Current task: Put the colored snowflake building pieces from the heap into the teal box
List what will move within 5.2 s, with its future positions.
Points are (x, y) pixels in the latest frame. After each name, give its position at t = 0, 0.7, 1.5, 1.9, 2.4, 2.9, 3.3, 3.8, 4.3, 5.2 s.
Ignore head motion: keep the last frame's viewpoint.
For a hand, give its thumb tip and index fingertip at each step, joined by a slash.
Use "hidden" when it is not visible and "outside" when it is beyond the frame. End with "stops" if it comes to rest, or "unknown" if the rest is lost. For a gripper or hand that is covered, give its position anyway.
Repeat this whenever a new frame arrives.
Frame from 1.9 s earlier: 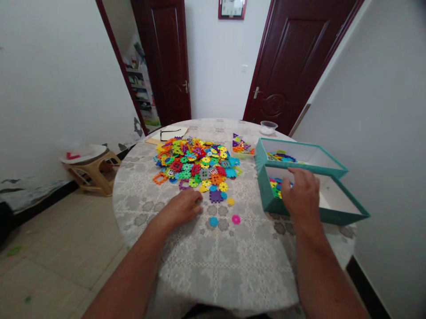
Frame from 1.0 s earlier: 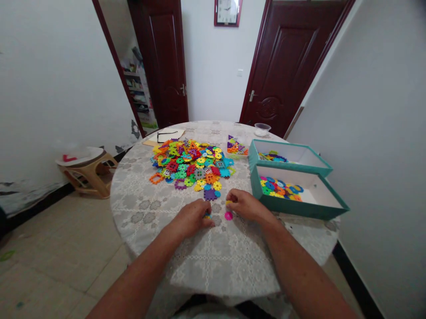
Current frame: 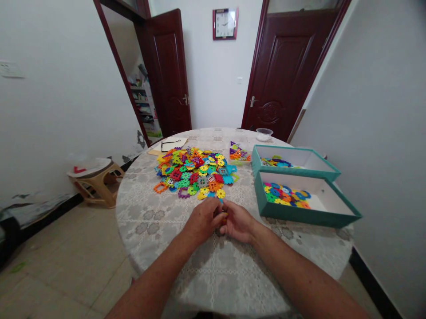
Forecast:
yellow snowflake piece: (220, 193) (220, 193) (221, 199) (218, 201) (213, 206) (212, 206) (215, 200) (214, 199) (259, 174) hidden
yellow snowflake piece: (203, 193) (204, 197) (206, 201) (206, 199) (205, 195) (203, 192) (211, 199) (210, 197) (256, 172) hidden
right hand: (219, 201)/(215, 209) (272, 176)/(269, 173) (227, 204)/(222, 204) (222, 202)/(218, 195) (216, 208)/(215, 206) (216, 209)/(219, 212) (214, 201)/(215, 201) (213, 198)/(219, 201) (258, 181)/(261, 179) (211, 209)/(205, 208)

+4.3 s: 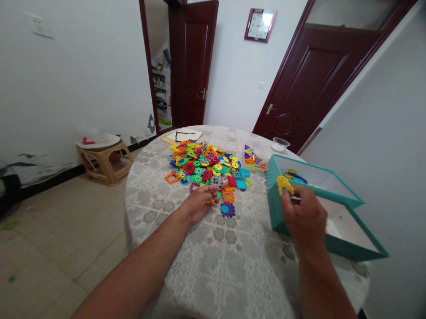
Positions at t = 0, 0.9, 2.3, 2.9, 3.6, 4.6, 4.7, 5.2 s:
purple square piece: (228, 209) hidden (228, 209) (225, 207) (215, 195) (218, 194) (222, 196) (225, 202)
orange square piece: (228, 195) (228, 195) (228, 195) (228, 195) (228, 195) (233, 194) (232, 196) (231, 205)
left hand: (214, 202)/(219, 191) (229, 207)/(231, 196) (224, 218)/(228, 199) (224, 211)/(226, 193) (215, 196)/(219, 191) (217, 195)/(220, 189) (221, 197)/(223, 191) (225, 207)/(229, 196)
right hand: (283, 192)/(286, 192) (225, 211)/(218, 208) (234, 218)/(231, 214) (234, 215)/(229, 212) (268, 200)/(260, 188) (238, 201)/(236, 195) (236, 202)/(236, 193) (233, 207)/(231, 202)

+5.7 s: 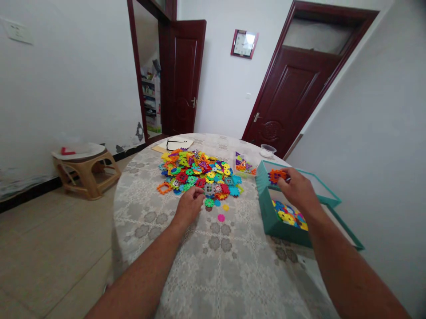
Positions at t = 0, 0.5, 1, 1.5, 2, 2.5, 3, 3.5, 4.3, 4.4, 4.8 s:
gray square piece: (209, 189) (209, 189) (209, 189) (214, 212) (216, 214) (216, 215) (217, 217) (215, 212) (208, 199) (207, 197) (211, 201)
yellow gear piece: hidden hidden hidden hidden (234, 203) (232, 202) (227, 202) (236, 198) (226, 206) (227, 206) (221, 210)
red toothed piece: (225, 189) (225, 189) (219, 191) (224, 212) (224, 204) (224, 204) (223, 206) (234, 200) (223, 207) stops
left hand: (203, 196)/(204, 194) (203, 197)/(204, 194) (200, 200)/(200, 187) (212, 219)/(211, 211) (205, 204)/(209, 204) (217, 215)/(220, 214) (216, 223)/(221, 211) (218, 216)/(216, 215) (215, 198)/(212, 203) (214, 197)/(211, 201) (216, 200)/(214, 205)
right hand: (280, 180)/(278, 175) (241, 189)/(239, 183) (219, 198)/(218, 187) (225, 220)/(222, 208) (237, 205)/(234, 203) (233, 202)/(232, 206) (226, 205)/(228, 201) (233, 199)/(233, 202) (222, 208)/(221, 207) (223, 208)/(223, 206) (217, 213)/(215, 201)

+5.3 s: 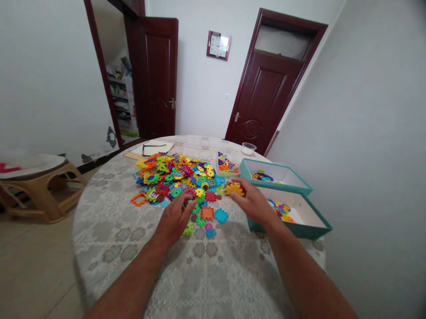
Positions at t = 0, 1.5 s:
left hand: (194, 202)/(194, 202) (181, 201)/(186, 201)
right hand: (232, 193)/(231, 182) (210, 222)/(206, 213)

